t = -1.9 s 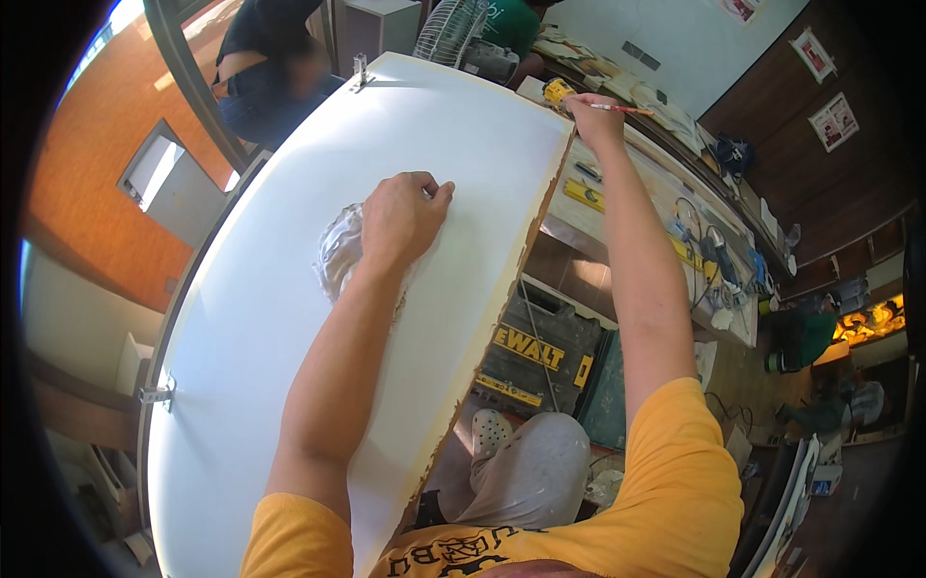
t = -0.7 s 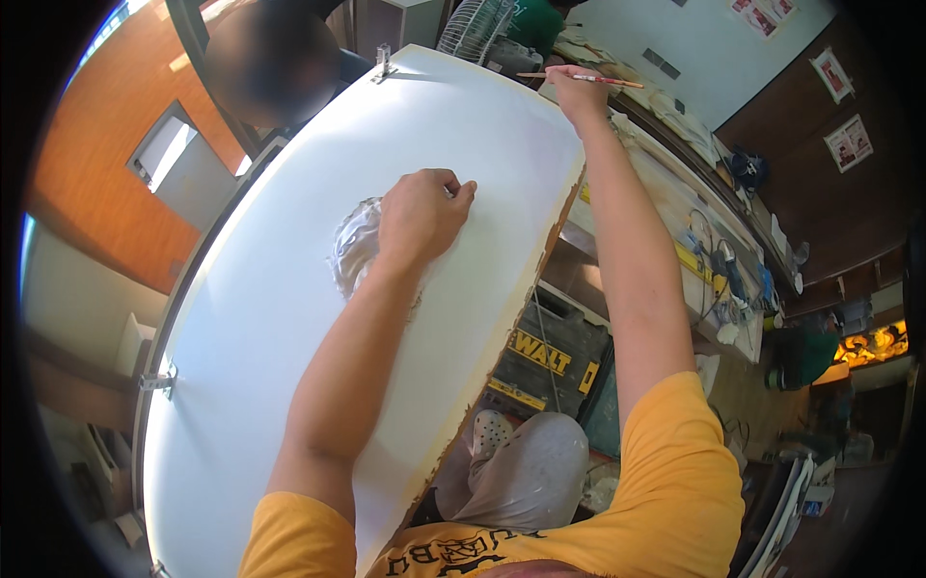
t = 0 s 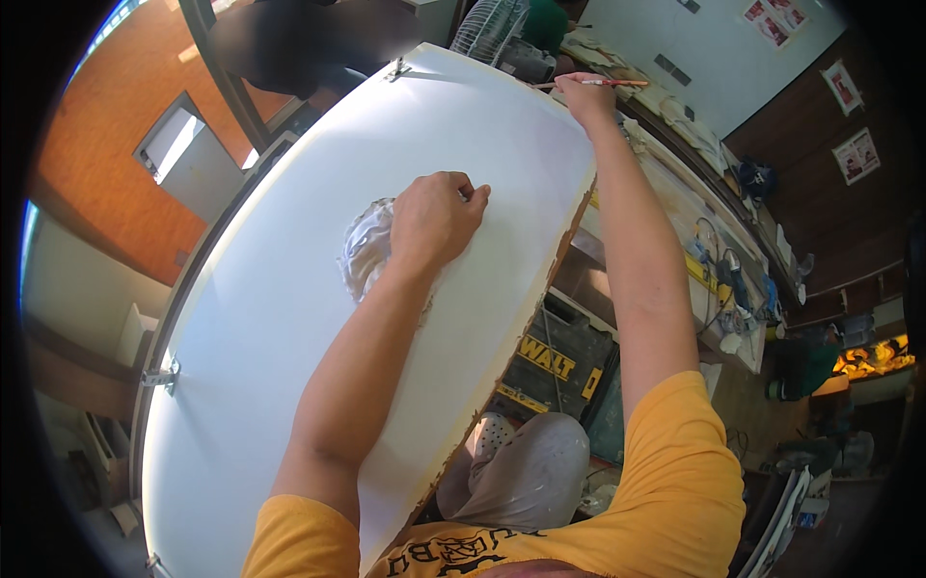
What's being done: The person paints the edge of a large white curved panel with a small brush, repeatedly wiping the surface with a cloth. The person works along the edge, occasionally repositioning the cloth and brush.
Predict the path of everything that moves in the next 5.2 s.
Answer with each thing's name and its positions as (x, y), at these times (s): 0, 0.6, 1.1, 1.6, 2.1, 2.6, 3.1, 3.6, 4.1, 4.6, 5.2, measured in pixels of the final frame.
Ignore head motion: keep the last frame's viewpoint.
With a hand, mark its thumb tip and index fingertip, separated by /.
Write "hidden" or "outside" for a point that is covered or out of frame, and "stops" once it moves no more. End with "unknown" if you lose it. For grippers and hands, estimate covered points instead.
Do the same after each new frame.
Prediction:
small thin paintbrush: (587, 84) (574, 73) (573, 69) (596, 67) (587, 70) (588, 71) (632, 84) (652, 313) (565, 544) (411, 414) (312, 292)
right hand: (559, 79)/(560, 84) (548, 72)/(548, 75) (547, 72)/(547, 73) (570, 72)/(571, 77) (563, 75)/(565, 78) (564, 77)/(565, 82) (596, 76)/(594, 82) (644, 243)/(654, 244) (574, 540)/(591, 523) (528, 570)/(570, 552) (540, 422)/(550, 396)

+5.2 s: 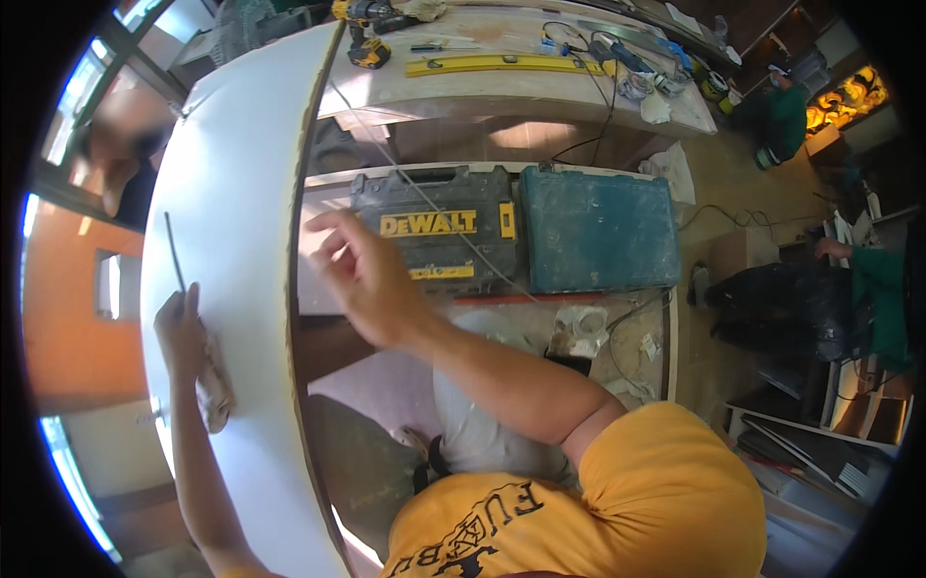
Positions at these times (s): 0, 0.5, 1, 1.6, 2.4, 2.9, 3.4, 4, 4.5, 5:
small thin paintbrush: (182, 286) (224, 168) (216, 174) (193, 66) (230, 186) (230, 187) (223, 187) (203, 192) (201, 177) (197, 389)
crumpled white cloth: (210, 379) (210, 379) (210, 379) (384, 198) (312, 41) (316, 38) (384, 15) (601, 235) (571, 330) (592, 373)
left hand: (190, 287)/(190, 320) (220, 145)/(233, 176) (209, 152)/(235, 172) (183, 57)/(211, 58) (230, 183)/(228, 194) (230, 185)/(228, 194) (222, 182)/(222, 196) (209, 178)/(209, 199) (206, 172)/(201, 190) (199, 389)/(208, 406)
right hand: (317, 261)/(316, 233) (352, 217)/(350, 215) (402, 240)/(404, 242) (294, 111)/(312, 125) (300, 39)/(293, 45) (308, 40)/(297, 56) (382, 31)/(376, 41) (575, 223)/(582, 223) (587, 330)/(577, 305) (596, 366)/(589, 359)

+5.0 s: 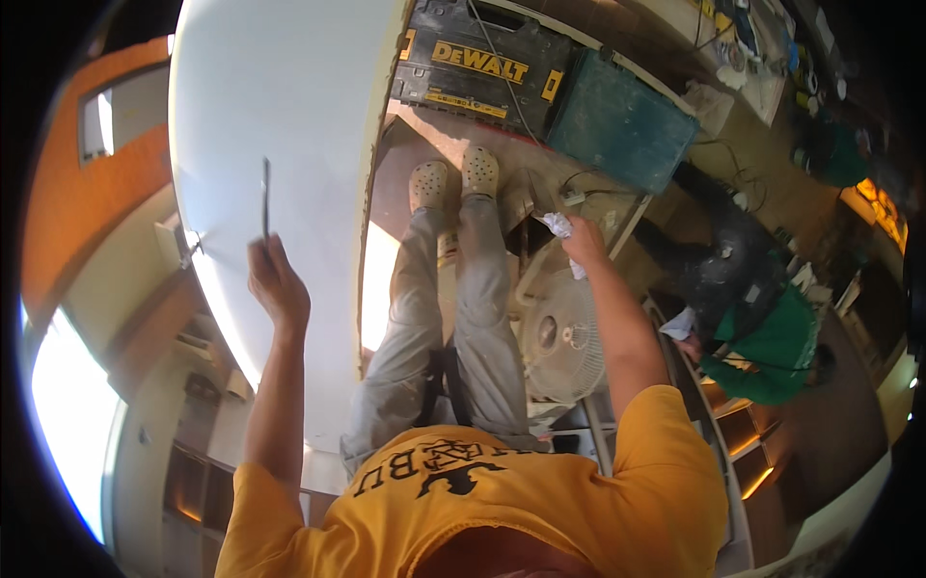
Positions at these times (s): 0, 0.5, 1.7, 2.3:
small thin paintbrush: (266, 234) (303, 335) (417, 458) (353, 460)
crumpled white cloth: (564, 238) (618, 262) hidden hidden
rectangular metal tin can: (534, 231) (588, 197) (303, 39) (210, 424)
left hand: (271, 236)/(277, 246) (304, 337)/(305, 343) (423, 463)/(436, 456) (359, 464)/(368, 459)
right hand: (570, 237)/(566, 228) (616, 248)/(621, 228) unknown

